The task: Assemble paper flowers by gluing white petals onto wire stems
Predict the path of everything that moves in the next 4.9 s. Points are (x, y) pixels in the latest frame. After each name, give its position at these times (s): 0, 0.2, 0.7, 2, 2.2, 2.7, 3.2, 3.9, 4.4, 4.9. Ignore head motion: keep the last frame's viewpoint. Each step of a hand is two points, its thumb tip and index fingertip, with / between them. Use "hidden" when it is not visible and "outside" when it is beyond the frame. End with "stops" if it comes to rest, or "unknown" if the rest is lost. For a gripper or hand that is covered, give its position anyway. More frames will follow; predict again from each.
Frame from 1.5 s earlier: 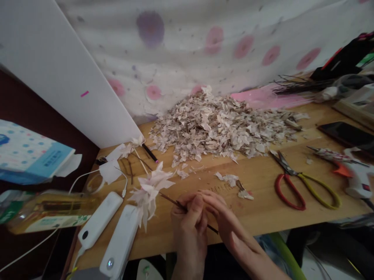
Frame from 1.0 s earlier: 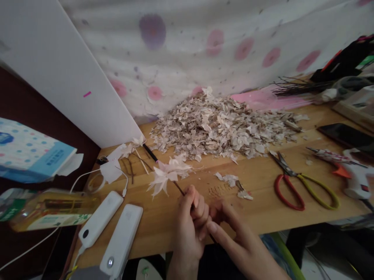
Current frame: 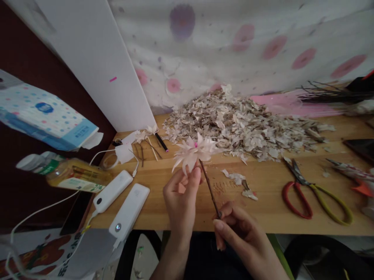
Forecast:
white paper flower on wire stem: (200, 162) (203, 162) (202, 170) (196, 170) (214, 159) (225, 160) (218, 167) (214, 173) (215, 173) (220, 162)
left hand: (197, 167)/(198, 165) (200, 165)/(201, 165) (201, 166)/(199, 166) (197, 177)/(197, 186) (201, 189)/(199, 203) (195, 196)/(200, 198) (208, 184)/(206, 200) (228, 170)/(221, 188) (223, 169)/(220, 189) (227, 194)/(222, 196)
right hand: (215, 215)/(218, 225) (212, 215)/(219, 229) (218, 215)/(222, 229) (221, 222)/(226, 236) (227, 220)/(236, 234) (240, 239)/(249, 250) (247, 249)/(248, 258) (243, 254)/(245, 262) (247, 255)/(248, 265) (257, 249)/(257, 254)

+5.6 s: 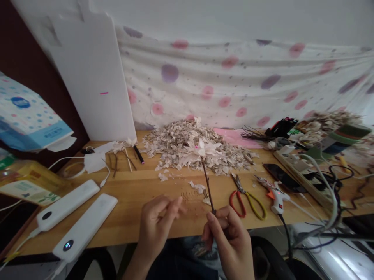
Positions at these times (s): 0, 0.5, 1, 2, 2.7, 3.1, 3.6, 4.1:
white paper flower on wire stem: (202, 159) (201, 161) (199, 162) (180, 172) (178, 173) (185, 168) (185, 171) (183, 170)
right hand: (208, 211)/(212, 228) (206, 209)/(209, 225) (205, 214)/(210, 229) (193, 221)/(195, 232) (196, 227)/(184, 241) (198, 223)/(187, 236) (196, 221)/(189, 235) (196, 222)/(190, 237)

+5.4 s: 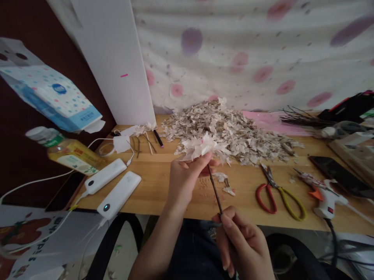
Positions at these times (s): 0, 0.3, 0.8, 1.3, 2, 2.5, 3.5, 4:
white paper flower on wire stem: (206, 158) (204, 157) (209, 155) (212, 159) (216, 152) (219, 152) (151, 143) (141, 149)
left hand: (212, 152)/(214, 156) (207, 148)/(212, 156) (212, 153)/(215, 156) (214, 158)/(215, 162) (202, 163)/(198, 172) (201, 168)/(203, 179) (163, 158)/(164, 165) (158, 162)/(160, 168)
right hand: (221, 213)/(211, 228) (222, 211)/(214, 229) (222, 206)/(212, 217) (217, 201)/(209, 206) (221, 196)/(212, 205) (225, 205)/(228, 214) (201, 188)/(201, 204) (186, 155)/(186, 160)

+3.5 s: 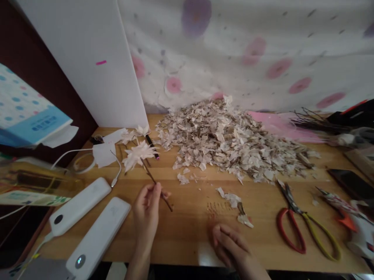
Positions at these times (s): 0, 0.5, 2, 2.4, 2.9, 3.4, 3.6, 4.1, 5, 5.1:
white paper flower on wire stem: (143, 162) (129, 170) (174, 167) (204, 180) (174, 170) (165, 164) (150, 162) (132, 154) stops
small white petal: hidden hidden (193, 182) (204, 180) (208, 184) (233, 182) (226, 181) stops
left hand: (160, 183)/(162, 190) (153, 189)/(156, 195) (181, 198)/(182, 201) (213, 223)/(210, 224) (190, 207)/(182, 204) (181, 191)/(174, 187) (169, 184)/(161, 181) (154, 171)/(149, 173) (148, 167)/(147, 171) (147, 168)/(146, 172)
right hand: (214, 227)/(213, 245) (191, 175)/(190, 181) (190, 181)/(194, 188) (214, 182)/(220, 191) (225, 189)/(224, 189) (251, 186)/(251, 203) (253, 187)/(259, 213) (197, 138)/(197, 141) (183, 139)/(186, 139) (184, 140)/(188, 141)

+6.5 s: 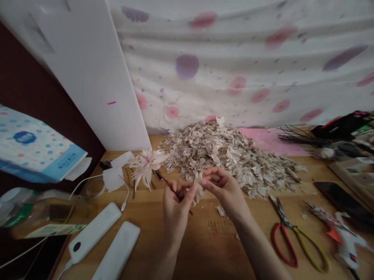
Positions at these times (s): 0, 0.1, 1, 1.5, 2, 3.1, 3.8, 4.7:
white paper flower on wire stem: (152, 168) (155, 170) (169, 163) (160, 166) (162, 168) (163, 172) (169, 170) (215, 180)
white papery petal piece: (198, 187) (203, 190) (218, 197) (202, 182) (208, 189) (207, 195) (203, 192) (233, 176)
left hand: (196, 184)/(176, 191) (200, 186)/(179, 194) (217, 188)/(188, 192) (208, 184)/(182, 191) (212, 187)/(186, 194) (214, 193)/(187, 198) (214, 196)/(187, 199) (223, 204)/(222, 215)
right hand: (197, 184)/(203, 176) (203, 186)/(207, 178) (224, 188)/(227, 186) (222, 189)/(225, 190) (211, 201)/(207, 203) (215, 202)/(216, 215) (218, 202)/(215, 194) (219, 181)/(230, 185)

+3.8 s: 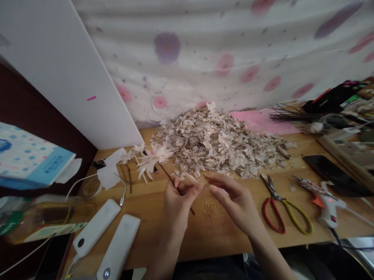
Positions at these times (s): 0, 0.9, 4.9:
white paper flower on wire stem: (157, 162) (204, 166) (178, 175)
white papery petal piece: (192, 179) (222, 160) (196, 203)
left hand: (202, 181)/(178, 188) (212, 188)/(213, 197) (182, 189)/(186, 197)
right hand: (208, 187)/(205, 179) (207, 166)/(219, 168) unknown

